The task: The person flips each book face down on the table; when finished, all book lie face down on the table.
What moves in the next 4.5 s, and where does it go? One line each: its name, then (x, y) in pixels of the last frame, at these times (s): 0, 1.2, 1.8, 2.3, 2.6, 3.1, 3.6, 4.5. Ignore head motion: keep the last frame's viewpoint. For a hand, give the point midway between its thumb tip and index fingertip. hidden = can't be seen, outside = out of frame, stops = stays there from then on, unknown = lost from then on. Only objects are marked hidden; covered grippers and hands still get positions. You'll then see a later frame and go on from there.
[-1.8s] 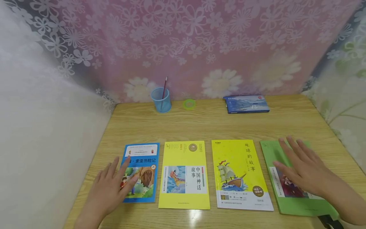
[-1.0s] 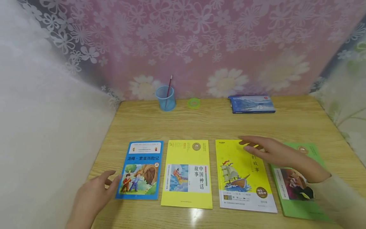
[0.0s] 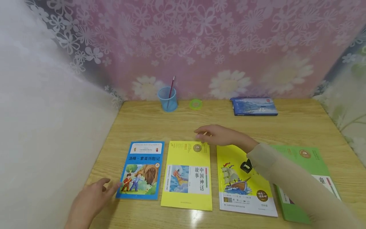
blue book: (141, 170) (141, 170) (141, 170) (143, 169) (143, 169) (142, 169) (140, 167) (131, 158)
left hand: (120, 181) (128, 194) (130, 194) (130, 192) (131, 192) (129, 192) (123, 187) (111, 174)
right hand: (199, 135) (170, 135) (168, 144) (164, 146) (163, 147) (163, 146) (165, 144) (163, 136)

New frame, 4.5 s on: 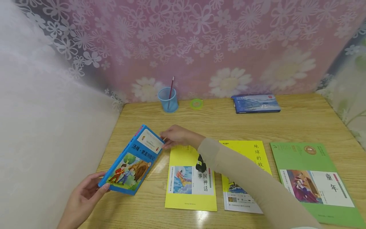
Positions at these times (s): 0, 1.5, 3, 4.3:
blue book: (133, 161) (148, 170) (151, 177) (152, 177)
left hand: (113, 178) (131, 195) (146, 208) (136, 172)
right hand: (164, 137) (165, 140) (166, 147) (180, 172)

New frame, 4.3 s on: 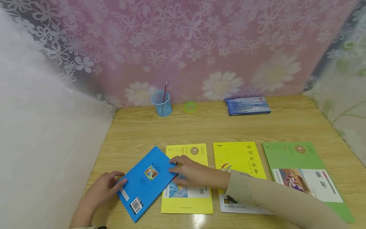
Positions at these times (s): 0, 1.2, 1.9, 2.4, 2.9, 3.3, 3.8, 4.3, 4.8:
blue book: (146, 181) (141, 181) (137, 180) stops
left hand: (130, 177) (129, 186) (131, 185) (133, 188) (133, 189) (137, 185) (156, 190) (169, 202) (169, 208)
right hand: (175, 176) (166, 161) (159, 162) (157, 163) (158, 162) (169, 159) (193, 144) (208, 145) (207, 150)

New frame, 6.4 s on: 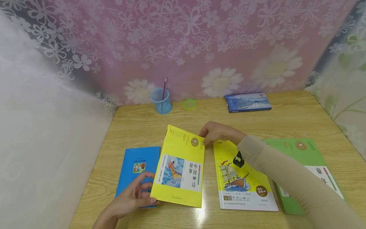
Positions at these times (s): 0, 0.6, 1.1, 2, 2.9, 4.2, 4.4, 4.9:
pale yellow book with a mythical figure picture: (180, 166) (173, 155) (174, 153) (191, 161) (189, 168) (189, 175) stops
left hand: (160, 188) (149, 176) (149, 176) (164, 188) (177, 201) (183, 208) (180, 200) (170, 179)
right hand: (204, 143) (206, 133) (206, 126) (206, 129) (203, 137) (201, 146) (200, 148) (210, 162)

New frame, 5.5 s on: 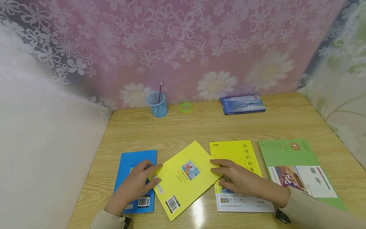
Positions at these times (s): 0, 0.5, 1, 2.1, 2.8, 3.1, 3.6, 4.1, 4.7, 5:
left hand: (166, 173) (166, 178) (168, 184) (172, 196) (175, 196) (175, 196) (176, 192) (183, 184) (212, 197) (220, 202)
right hand: (218, 176) (217, 170) (213, 163) (201, 162) unknown

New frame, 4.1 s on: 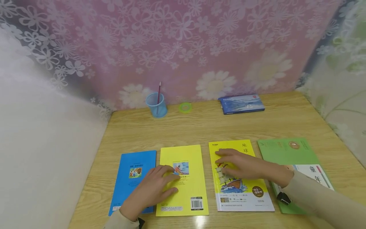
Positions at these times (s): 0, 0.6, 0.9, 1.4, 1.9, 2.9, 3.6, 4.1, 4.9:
yellow and white book with a sailing ship: (239, 175) (239, 175) (239, 175) (239, 175) (240, 174) (236, 169) (231, 159) (229, 152) (246, 158)
left hand: (183, 184) (212, 197) (220, 202) (220, 199) (223, 202) (220, 186) (213, 173) (210, 167) (226, 186)
right hand: (222, 167) (240, 153) (245, 141) (246, 144) (248, 146) (247, 142) (253, 136) (255, 127) (255, 130)

